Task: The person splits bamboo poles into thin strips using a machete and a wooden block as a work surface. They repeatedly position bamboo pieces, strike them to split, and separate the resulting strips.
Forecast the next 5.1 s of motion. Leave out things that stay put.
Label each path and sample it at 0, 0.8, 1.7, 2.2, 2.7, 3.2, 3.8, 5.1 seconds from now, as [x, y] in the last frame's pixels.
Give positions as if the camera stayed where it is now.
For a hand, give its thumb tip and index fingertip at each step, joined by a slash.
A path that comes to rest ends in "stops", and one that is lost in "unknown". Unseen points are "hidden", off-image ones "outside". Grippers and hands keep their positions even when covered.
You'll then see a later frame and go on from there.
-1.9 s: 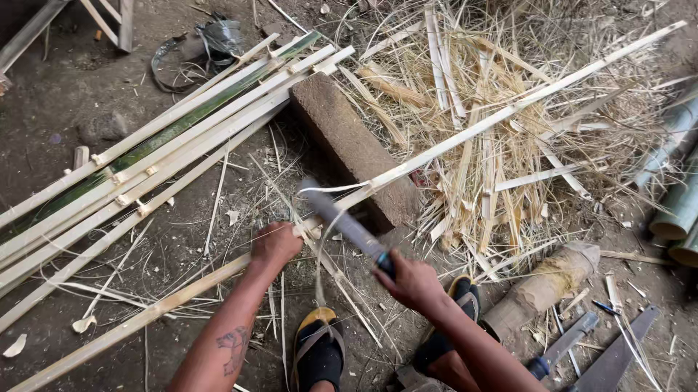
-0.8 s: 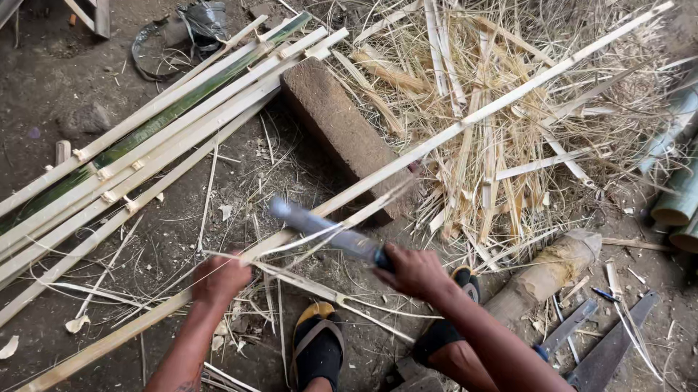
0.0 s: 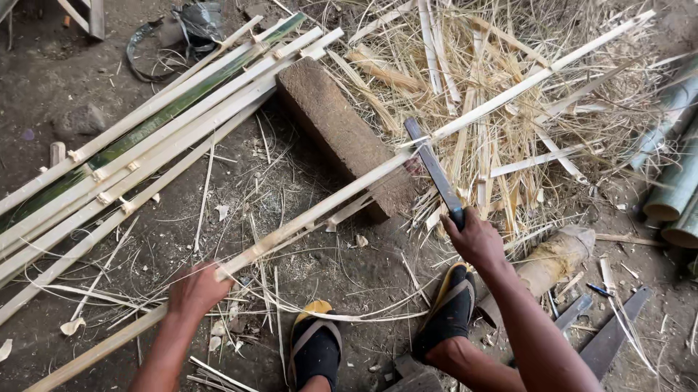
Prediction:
machete with blue-banded handle: [436, 176] [373, 207] [333, 230] [427, 186] [363, 224] [351, 214] [310, 264] [401, 173]
long bamboo strip: [300, 222] [296, 223] [286, 227] [281, 233] [264, 246] [263, 247] [269, 242] [228, 260]
left hand: [227, 275]/[221, 270] [238, 257]/[233, 266] [241, 255]/[238, 266] [270, 256]/[257, 239] [251, 254]/[249, 259] [235, 263]/[232, 276] [242, 264]/[239, 271] [252, 255]/[243, 266]
right hand: [448, 215]/[466, 219] [401, 260]/[418, 249] [369, 274]/[385, 262] [425, 233]/[442, 241] [383, 274]/[399, 272] [378, 261]/[393, 259] [352, 295]/[368, 274] [414, 223]/[435, 221]

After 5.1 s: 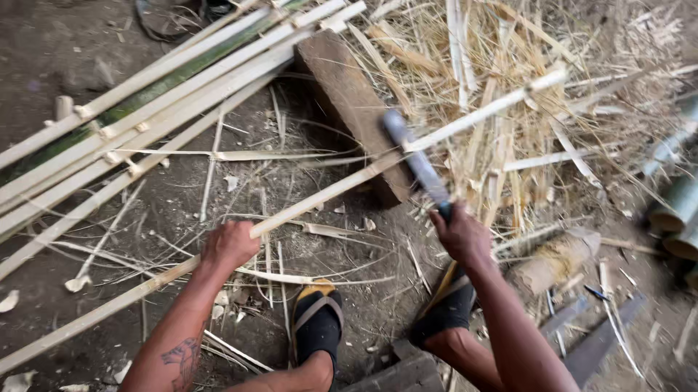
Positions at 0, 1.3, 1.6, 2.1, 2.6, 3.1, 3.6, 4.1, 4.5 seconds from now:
machete with blue-banded handle: [421, 167] [424, 186] [429, 176] [446, 175] [417, 189] [422, 188] [432, 200] [456, 180] [443, 182]
long bamboo strip: [240, 238] [271, 220] [250, 227] [254, 238] [251, 235] [274, 226] [259, 250] [255, 242] [254, 247]
left hand: [263, 236]/[254, 246] [296, 218]/[284, 205] [260, 226]/[258, 229] [228, 248]/[225, 245] [220, 249]/[219, 253] [284, 222]/[273, 235] [253, 245]/[250, 244] [248, 247]/[245, 254] [254, 245]/[252, 250]
right hand: [430, 218]/[451, 218] [419, 236]/[441, 242] [434, 229]/[450, 231] [450, 221]/[465, 227] [430, 242]/[446, 241] [438, 237]/[453, 238] [433, 241]/[453, 239] [457, 226]/[478, 229] [435, 231]/[452, 237]

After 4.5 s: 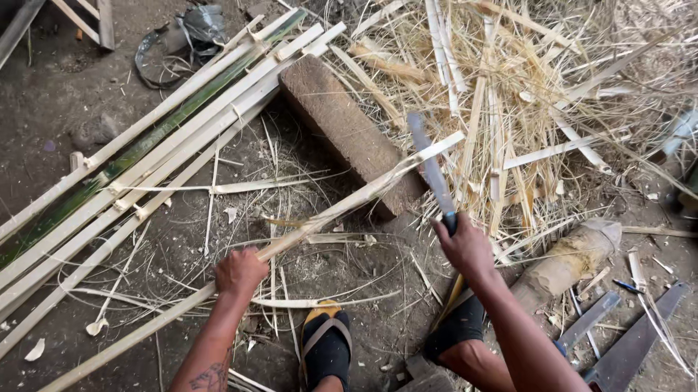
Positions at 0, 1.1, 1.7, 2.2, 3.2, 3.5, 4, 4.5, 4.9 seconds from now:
machete with blue-banded handle: [435, 176] [409, 228] [406, 222] [408, 223] [467, 228] [441, 221] [436, 201] [414, 231] [411, 227]
long bamboo strip: [249, 264] [185, 242] [185, 242] [185, 242] [185, 242] [185, 242] [185, 242] [256, 204] [348, 198]
bunch of thin bamboo shavings: [300, 245] [300, 245] [277, 251] [284, 287] [472, 50] [466, 58] stops
left hand: [258, 259]/[256, 264] [307, 147]/[305, 152] [308, 207]/[274, 182] [320, 290]/[298, 253] [485, 97]/[458, 50] [380, 200]/[356, 162] [356, 196]/[358, 192] [272, 196]/[262, 183] [402, 124]/[403, 103]
right hand: [432, 227]/[451, 231] [400, 271]/[413, 280] [395, 267]/[405, 279] [394, 261]/[401, 273] [439, 261]/[439, 271] [414, 274]/[423, 265] [420, 271]/[427, 271] [397, 278]/[400, 284] [393, 271]/[395, 274]

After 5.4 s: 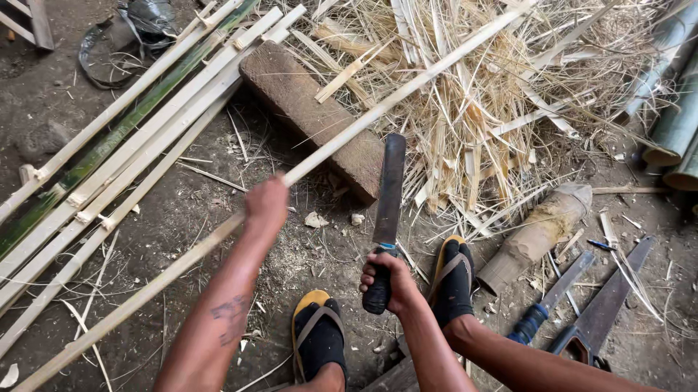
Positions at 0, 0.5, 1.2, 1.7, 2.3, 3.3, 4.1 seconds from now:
machete with blue-banded handle: [387, 216] [380, 218] [378, 181] [346, 176] [288, 235] [307, 227] [390, 162]
long bamboo strip: [300, 171] [298, 158] [372, 128] [363, 130] [368, 134] [384, 131] [373, 139]
left hand: [278, 194]/[272, 185] [207, 231]/[201, 222] [236, 232]/[227, 228] [237, 245]/[235, 261] [246, 242]/[243, 250] [253, 227]/[249, 237] [218, 248]/[212, 261]
right hand: [373, 258]/[373, 260] [367, 258]/[367, 261] [388, 227]/[411, 230] [363, 231]/[386, 224] [340, 260]/[361, 253] [349, 261]/[371, 252] [406, 201]/[425, 214]

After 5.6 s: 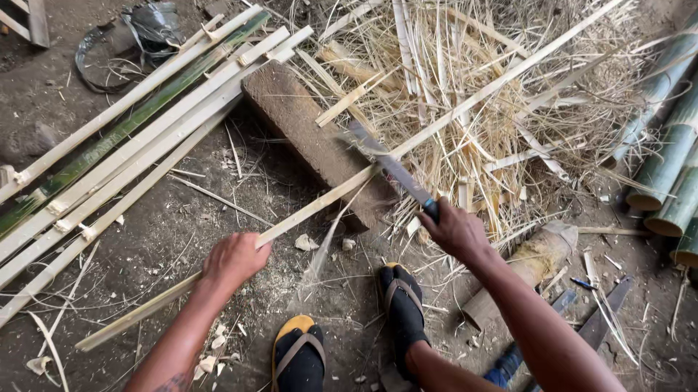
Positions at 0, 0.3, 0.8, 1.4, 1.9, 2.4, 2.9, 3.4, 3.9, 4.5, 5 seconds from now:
machete with blue-banded handle: [397, 172] [353, 200] [316, 243] [404, 169] [455, 142] [358, 198] [344, 225] [349, 198] [387, 166] [438, 138] [436, 153]
long bamboo strip: [376, 168] [358, 168] [382, 169] [355, 179] [363, 168] [382, 159] [368, 167] [368, 162] [357, 163] [334, 175] [341, 177]
left hand: [265, 241]/[258, 258] [230, 251]/[221, 266] [270, 236]/[260, 249] [225, 248]/[217, 264] [227, 251]/[221, 261] [274, 241]/[272, 239] [231, 251]/[227, 263] [265, 233]/[264, 244] [255, 236]/[252, 249] [213, 254]/[213, 264] [196, 269]/[189, 277]
right hand: [411, 223]/[429, 225] [403, 236]/[418, 230] [363, 267]/[382, 260] [419, 207]/[434, 219] [467, 180]/[484, 192] [375, 246]/[394, 248] [393, 244]/[406, 232] [382, 240]/[399, 241] [407, 209]/[425, 209] [447, 178]/[467, 189] [447, 192]/[465, 198]

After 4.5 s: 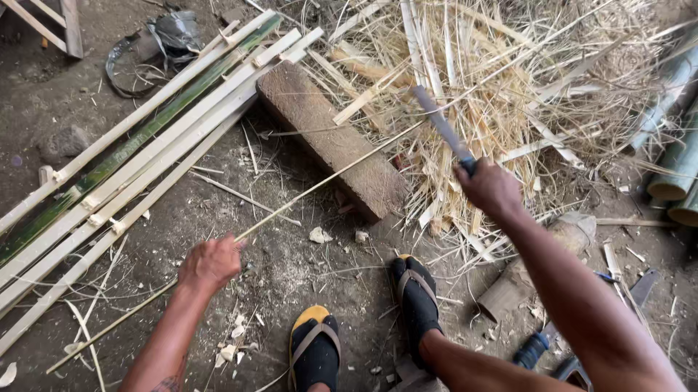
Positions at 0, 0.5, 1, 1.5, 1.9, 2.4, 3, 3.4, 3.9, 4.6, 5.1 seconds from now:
machete with blue-banded handle: [446, 132] [445, 147] [411, 155] [371, 180] [438, 160] [372, 192] [458, 139] [340, 232] [363, 202] [461, 133] [354, 221]
long bamboo strip: [344, 171] [350, 173] [339, 171] [324, 184] [351, 182] [353, 181] [323, 194] [331, 193] [314, 194] [313, 192] [348, 195]
left hand: [227, 249]/[227, 259] [211, 263]/[205, 272] [270, 222]/[262, 234] [245, 239]/[234, 258] [305, 209]/[307, 196] [326, 207]/[320, 217] [233, 251]/[228, 269] [268, 233]/[261, 248] [216, 262]/[211, 270] [232, 249]/[222, 269] [298, 225]/[296, 236]
right hand: [456, 171]/[476, 182] [456, 185]/[474, 192] [432, 204]/[449, 204] [402, 218]/[416, 216] [443, 207]/[460, 217] [405, 236]/[424, 233] [466, 173]/[473, 185] [388, 267]/[406, 248] [410, 240]/[426, 238] [470, 181]/[487, 197] [391, 253]/[412, 250]

